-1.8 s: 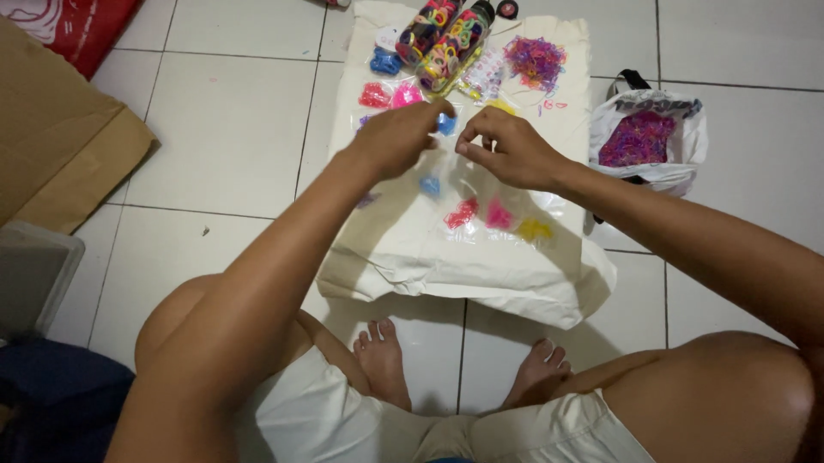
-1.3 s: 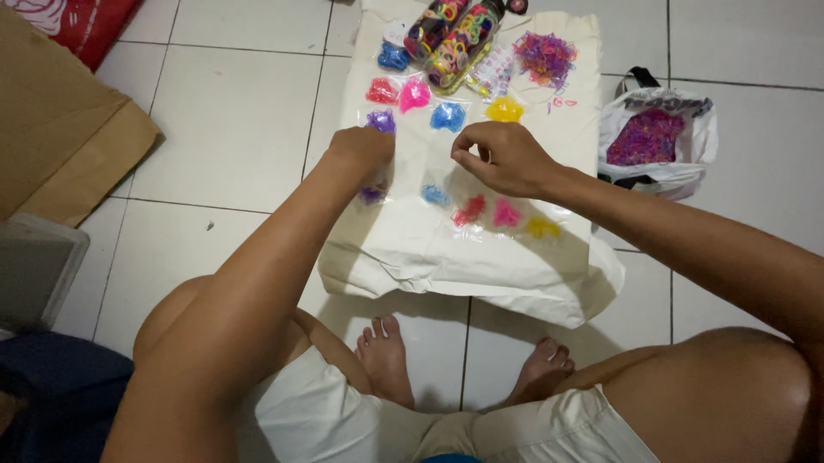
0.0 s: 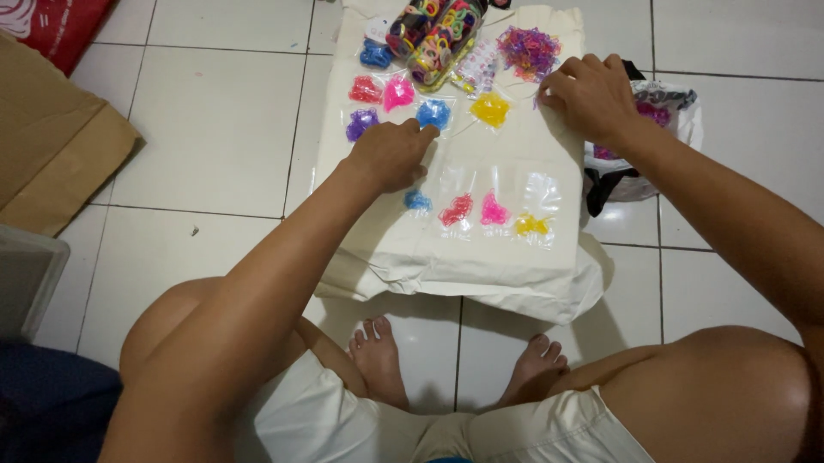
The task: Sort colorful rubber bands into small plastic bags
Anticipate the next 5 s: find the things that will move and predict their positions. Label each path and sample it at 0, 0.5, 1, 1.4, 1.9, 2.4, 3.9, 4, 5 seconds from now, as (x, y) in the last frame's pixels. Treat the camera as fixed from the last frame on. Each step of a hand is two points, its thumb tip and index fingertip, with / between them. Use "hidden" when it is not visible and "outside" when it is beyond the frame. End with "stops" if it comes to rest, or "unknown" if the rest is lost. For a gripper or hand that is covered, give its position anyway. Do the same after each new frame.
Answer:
small clear bag of red rubber bands: (458, 198) (458, 198) (458, 198) (458, 198) (458, 198) (458, 198) (458, 198) (457, 203) (474, 193)
left hand: (417, 172)/(429, 133) (416, 174)/(426, 141) (420, 176)/(432, 138) (424, 180)/(436, 136) (426, 175)/(432, 137) (421, 166)/(431, 139) (450, 182)/(455, 165) (448, 184)/(450, 172) (473, 164)/(467, 163)
right hand: (544, 93)/(548, 89) (553, 85)/(555, 83) (558, 84)/(555, 82) (540, 98)/(543, 95) (560, 96)/(565, 94) (559, 99)/(560, 99) (556, 104)/(564, 99) (556, 102)/(565, 98) (482, 163)/(480, 170)

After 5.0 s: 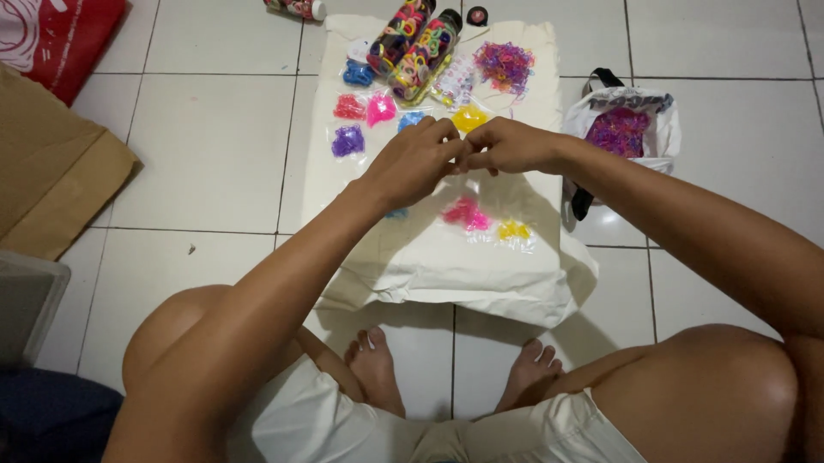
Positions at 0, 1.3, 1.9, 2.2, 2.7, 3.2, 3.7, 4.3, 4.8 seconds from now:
small clear bag of red rubber bands: (460, 195) (441, 202) stops
small clear bag of purple rubber bands: hidden hidden hidden (353, 192) (353, 192) (353, 193) (353, 195) (362, 183) (370, 180)
left hand: (458, 168)/(452, 167) (426, 180)/(428, 180) (402, 166)/(402, 147) (335, 149)/(340, 145) (351, 186)/(384, 149) (355, 183)/(380, 157) (355, 174)/(368, 160) (360, 164)/(370, 149) (363, 156)/(376, 146)
right hand: (467, 166)/(466, 174) (462, 156)/(459, 159) (519, 121)/(525, 117) (523, 112)/(526, 113) (520, 109)/(528, 110) stops

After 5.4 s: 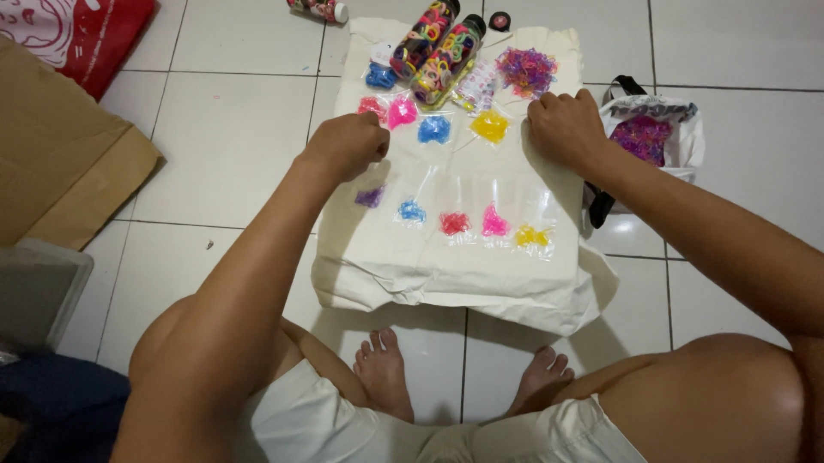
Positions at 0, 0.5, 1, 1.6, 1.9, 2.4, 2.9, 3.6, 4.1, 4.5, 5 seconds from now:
small clear bag of purple rubber bands: (372, 186) (377, 186) (376, 183) (405, 168) (400, 167) (391, 177) (387, 196) (397, 203) stops
left hand: (374, 158)/(375, 154) (368, 159)/(378, 162) (379, 155)/(383, 152) (396, 146)/(396, 131) (398, 140)/(396, 129) (375, 146)/(393, 145) (379, 167)/(387, 157) (438, 167)/(430, 155) (461, 181)/(467, 158) (470, 193)/(473, 179) (476, 184)/(471, 180)
right hand: (535, 117)/(540, 115) (438, 127)/(443, 128) (399, 142)/(402, 147) (419, 136)/(424, 141) (423, 137)/(419, 144) (435, 122)/(426, 115) (557, 116)/(554, 98) (544, 105)/(544, 109) (547, 123)/(546, 118) (536, 143)/(537, 128) (507, 158)/(500, 152)

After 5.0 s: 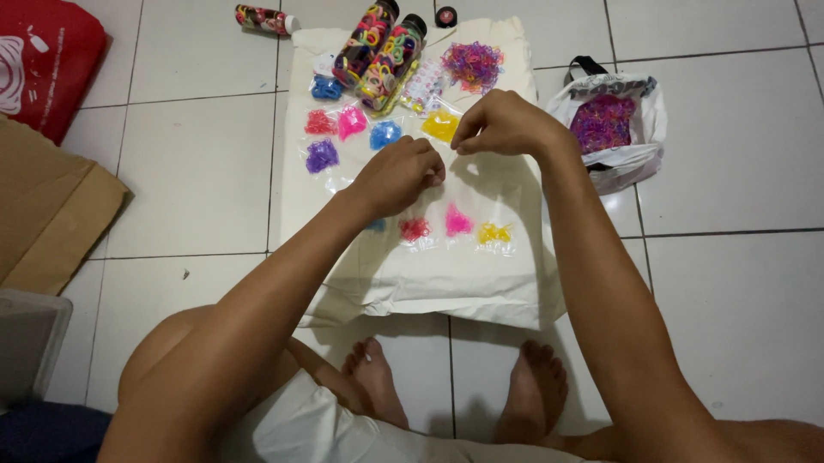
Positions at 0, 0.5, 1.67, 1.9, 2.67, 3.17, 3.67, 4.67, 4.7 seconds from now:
left hand: (438, 182)/(433, 178) (443, 174)/(438, 172) (399, 176)/(400, 170) (398, 179)/(399, 170) (398, 182)/(398, 174) (377, 98)/(368, 89) (12, 25)/(39, 20) (291, 159)/(277, 120) (292, 160)/(278, 120)
right hand: (465, 152)/(458, 146) (469, 169)/(463, 170) (506, 107)/(510, 98) (506, 110)/(510, 96) (509, 97)/(503, 81) (504, 101)/(501, 95) (501, 90)/(500, 84) (506, 106)/(500, 88) (510, 104)/(503, 85)

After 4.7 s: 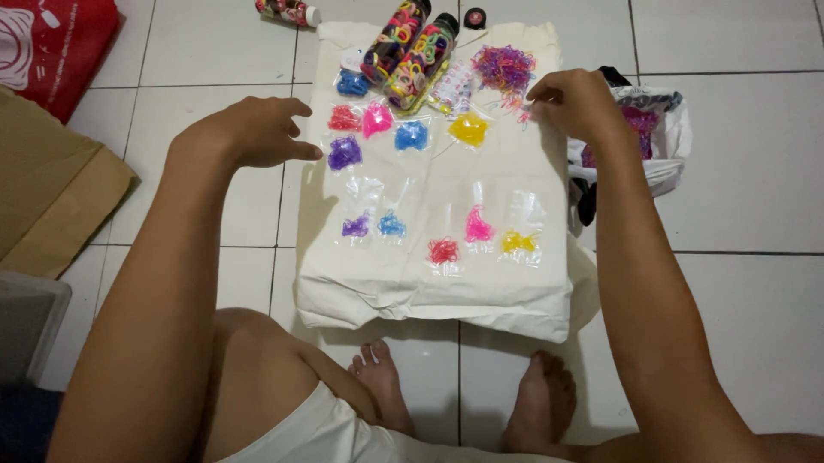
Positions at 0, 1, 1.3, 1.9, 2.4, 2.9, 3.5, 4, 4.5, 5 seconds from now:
small clear bag of pink rubber bands: (478, 215) (478, 215) (483, 222) (498, 204) (497, 200) (486, 215) (492, 214) (505, 195) (489, 195) (485, 206)
left hand: (315, 158)/(302, 117) (463, 210)/(468, 168) (463, 199)/(465, 191) (481, 179)/(480, 176) (480, 175)/(478, 173) (466, 183)/(459, 183) (468, 182)/(461, 184) (477, 169)/(473, 171) (481, 164)/(479, 161) (463, 173)/(461, 174)
right hand: (538, 113)/(532, 93) (537, 117)/(535, 101) (535, 119)/(528, 107) (506, 170)/(502, 163) (514, 136)/(507, 132) (530, 118)/(528, 107) (525, 122)/(526, 110) (506, 160)/(499, 152) (511, 169)/(503, 162) (508, 159)/(506, 157)

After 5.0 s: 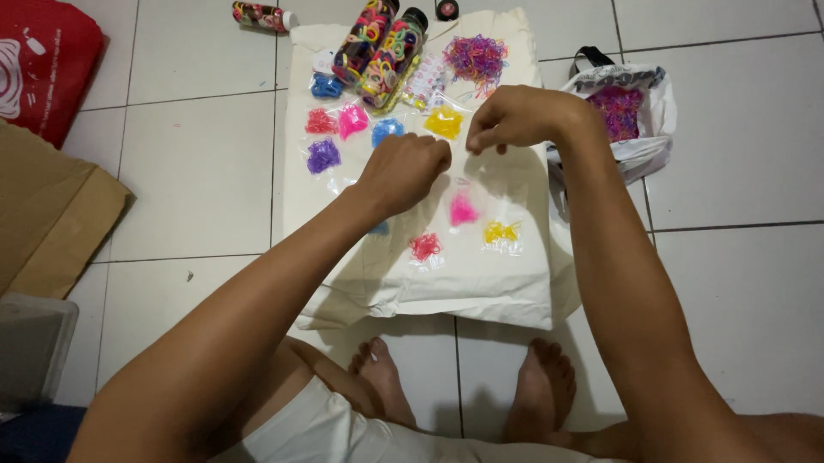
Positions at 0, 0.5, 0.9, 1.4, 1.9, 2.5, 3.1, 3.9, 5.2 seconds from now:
small clear bag of red rubber bands: (425, 235) (425, 235) (425, 235) (425, 235) (425, 235) (425, 235) (422, 223) (426, 207) (422, 217)
small clear bag of pink rubber bands: (460, 198) (453, 217) stops
left hand: (438, 166)/(436, 167) (429, 183)/(429, 183) (424, 182)/(425, 179) (432, 173)/(424, 176) (438, 169)/(438, 163) (392, 200)/(403, 178) (406, 192)/(406, 193) (411, 179)/(411, 180) (404, 182)/(403, 184)
right hand: (481, 149)/(480, 147) (475, 176)/(476, 164) (467, 186)/(463, 177) (507, 108)/(503, 96) (509, 114)/(504, 96) (470, 123)/(456, 116) (440, 166)/(431, 161) (445, 173)/(439, 173) (502, 119)/(497, 103)

